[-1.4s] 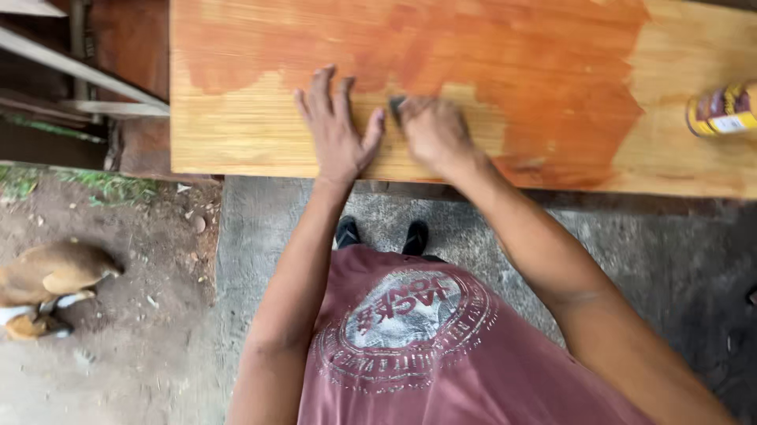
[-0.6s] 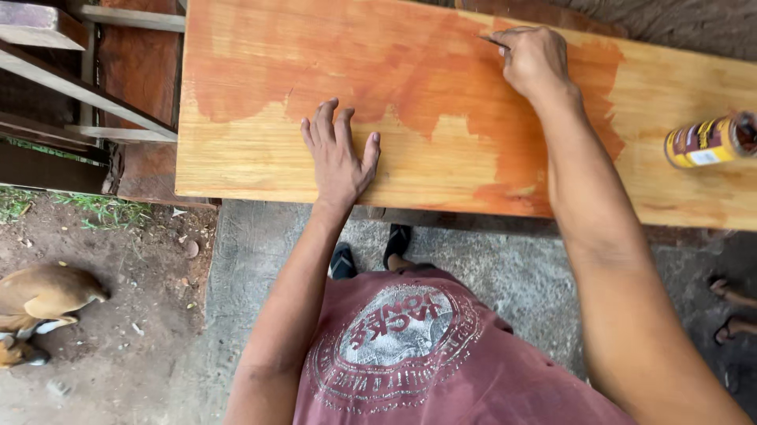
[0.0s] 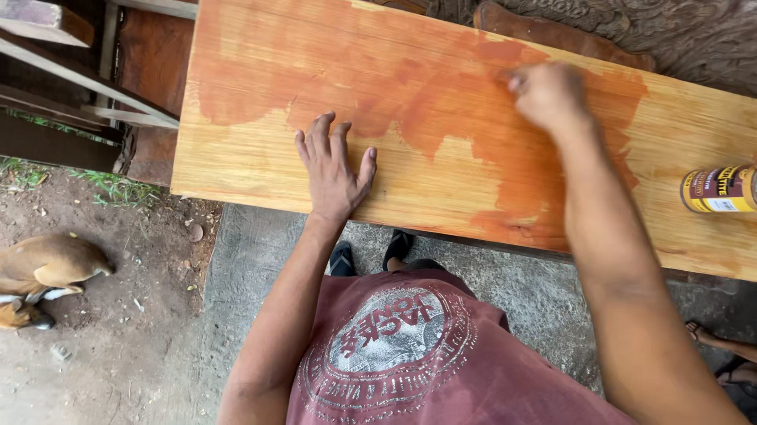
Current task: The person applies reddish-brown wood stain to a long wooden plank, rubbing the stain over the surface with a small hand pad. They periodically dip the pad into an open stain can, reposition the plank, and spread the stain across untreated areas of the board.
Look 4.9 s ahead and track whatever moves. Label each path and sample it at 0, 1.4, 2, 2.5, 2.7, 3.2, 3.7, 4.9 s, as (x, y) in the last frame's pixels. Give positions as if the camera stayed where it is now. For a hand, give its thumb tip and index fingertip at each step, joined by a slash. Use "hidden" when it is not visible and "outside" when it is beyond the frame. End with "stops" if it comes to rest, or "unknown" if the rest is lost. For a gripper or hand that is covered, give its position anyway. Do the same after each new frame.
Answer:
flat metal scraper blade: (509, 77) (455, 175) (458, 144) (449, 142) (447, 232) (470, 229) (439, 243) (570, 158)
left hand: (372, 150)/(346, 123) (373, 144)/(352, 118) (372, 148)/(349, 121) (372, 147)/(350, 121) (373, 146)/(350, 120) (371, 145)/(350, 119) (366, 153)/(349, 126) (570, 262)/(580, 230)
right hand: (511, 70)/(508, 63) (466, 187)/(450, 177) (468, 152)/(457, 136) (459, 154)/(456, 151) (472, 225)/(451, 207) (489, 237)/(473, 220) (450, 270)/(438, 247) (568, 168)/(563, 160)

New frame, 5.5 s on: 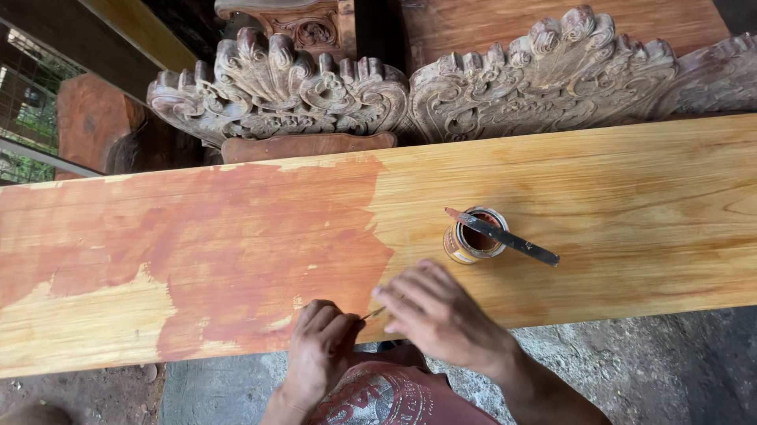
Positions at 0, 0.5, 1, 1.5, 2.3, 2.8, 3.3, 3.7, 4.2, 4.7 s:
flat metal scraper blade: (371, 314) (332, 295) (320, 276) (344, 271) (411, 240) (412, 237) (427, 240) (408, 237) (361, 233) (353, 261)
yellow and maroon stain can: (475, 236) (476, 232) (458, 271) (463, 291) stops
black-handled knife: (504, 236) (482, 228) (458, 262) (507, 268) (454, 246) (525, 257) (496, 271) (482, 281) (464, 264) (459, 266)
left hand: (358, 325)/(354, 320) (306, 294)/(310, 300) (298, 291)/(300, 290) (330, 288)/(328, 288) (397, 250)/(394, 257) (391, 249)/(392, 260) (404, 253)/(399, 253) (389, 257)/(387, 253) (341, 257)/(340, 259) (318, 273)/(328, 276)
right hand: (390, 319)/(386, 290) (450, 254)/(486, 202) (441, 304)/(453, 235) (548, 283)/(531, 267) (465, 265)/(474, 262) (549, 255)/(558, 259) (517, 279)/(512, 272) (509, 300)/(497, 283) (482, 285)/(473, 267) (465, 281)/(468, 255)

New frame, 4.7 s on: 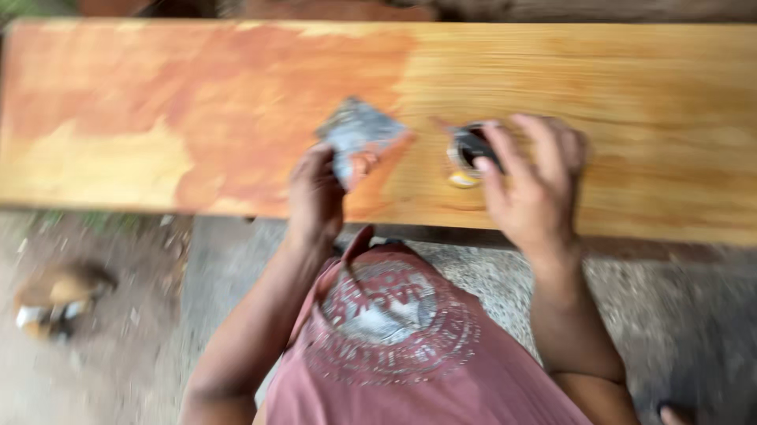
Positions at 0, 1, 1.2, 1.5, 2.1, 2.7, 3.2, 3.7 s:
flat metal scraper blade: (362, 141) (309, 166) (288, 114) (309, 216) (285, 221) (324, 161) (247, 139) (265, 150)
left hand: (323, 148)/(333, 152) (220, 172)/(216, 160) (177, 169)/(164, 155) (200, 175)/(179, 158) (191, 178)/(170, 160) (185, 177)/(165, 159) (179, 175)/(162, 157) (122, 159)/(97, 144)
right hand: (478, 161)/(488, 127) (311, 170)/(303, 162) (304, 127)/(293, 115) (319, 226)/(297, 211) (300, 208)/(284, 205) (326, 184)/(319, 172) (256, 168)/(242, 149) (273, 161)/(270, 153)

